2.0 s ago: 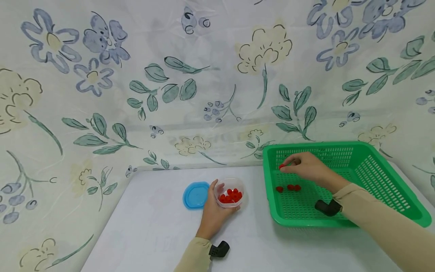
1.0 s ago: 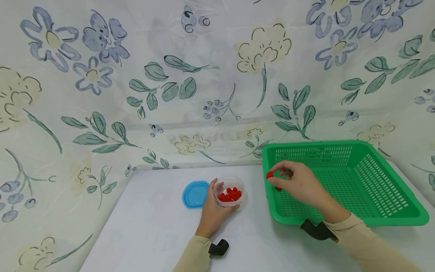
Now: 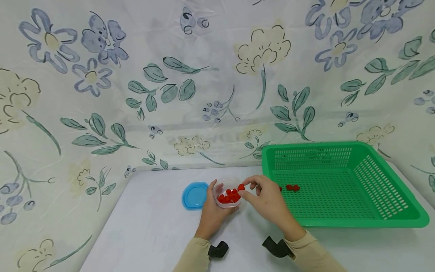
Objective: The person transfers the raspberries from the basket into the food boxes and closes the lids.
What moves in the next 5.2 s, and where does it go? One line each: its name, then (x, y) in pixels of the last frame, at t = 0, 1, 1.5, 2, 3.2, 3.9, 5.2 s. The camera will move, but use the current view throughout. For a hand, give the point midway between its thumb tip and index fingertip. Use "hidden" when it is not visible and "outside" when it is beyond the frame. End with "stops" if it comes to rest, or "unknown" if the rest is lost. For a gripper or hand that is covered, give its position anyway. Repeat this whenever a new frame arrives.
red raspberry: (241, 187) (231, 191) (232, 192) (232, 193) hidden hidden hidden
right hand: (230, 188) (221, 190) (221, 191) (222, 192) (219, 187) (236, 175) (273, 152)

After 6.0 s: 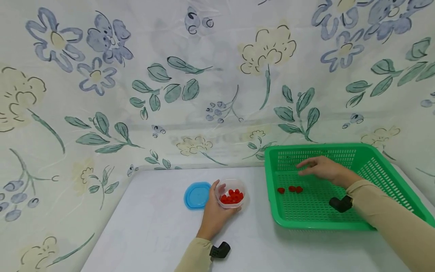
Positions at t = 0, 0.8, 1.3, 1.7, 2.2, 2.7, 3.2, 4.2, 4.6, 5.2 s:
red raspberry: (299, 190) (299, 190) (299, 189) (297, 187) (295, 182) (289, 173) (286, 173) (260, 186) (247, 189) (233, 192)
right hand: (284, 170) (285, 186) (288, 189) (286, 187) (284, 184) (277, 175) (273, 175) (249, 187) (237, 190) (223, 192)

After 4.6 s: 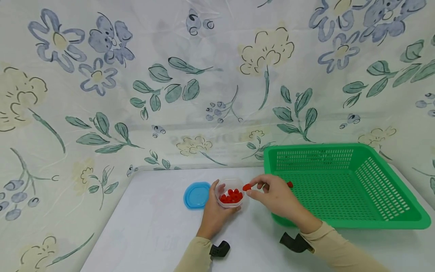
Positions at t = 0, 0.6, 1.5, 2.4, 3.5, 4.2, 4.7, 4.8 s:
red raspberry: (247, 187) (233, 191) (228, 191) (230, 193) hidden hidden hidden hidden
right hand: (236, 189) (223, 192) (218, 191) (217, 190) (228, 180) (252, 166) (265, 156) (267, 154)

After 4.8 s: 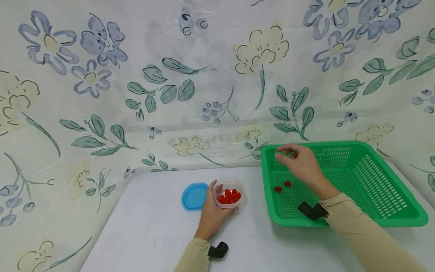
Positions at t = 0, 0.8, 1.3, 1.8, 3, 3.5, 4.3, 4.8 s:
red raspberry: (287, 184) (287, 184) (287, 184) (287, 183) (282, 174) (281, 169) (278, 167) (268, 175)
right hand: (264, 154) (272, 159) (276, 175) (275, 183) (269, 177) (268, 172) (264, 169) (256, 176)

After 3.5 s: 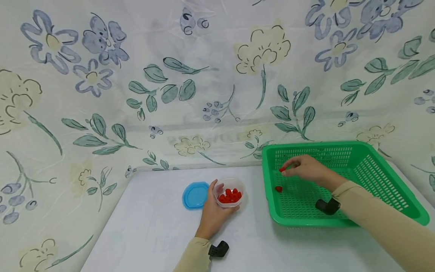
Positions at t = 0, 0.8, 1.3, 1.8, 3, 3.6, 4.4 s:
red raspberry: (282, 169) (279, 167) (269, 175) (257, 180) (229, 188) (229, 190) (233, 191)
right hand: (269, 172) (265, 168) (257, 176) (245, 182) (220, 188) (218, 190) (223, 191)

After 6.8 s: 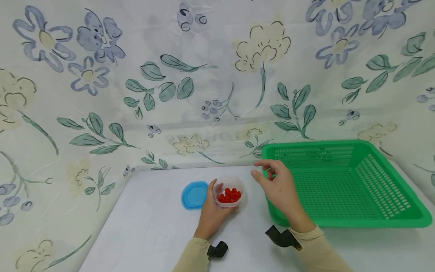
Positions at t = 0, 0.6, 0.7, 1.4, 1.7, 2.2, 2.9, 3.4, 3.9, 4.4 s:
red raspberry: (278, 188) (278, 188) (278, 188) (278, 188) (278, 188) (278, 188) (277, 188) (277, 187) (277, 181) (279, 174)
right hand: (242, 168) (259, 153) (261, 152) (268, 156) (268, 162) (269, 176) (267, 190) (266, 190) (264, 184) (266, 176)

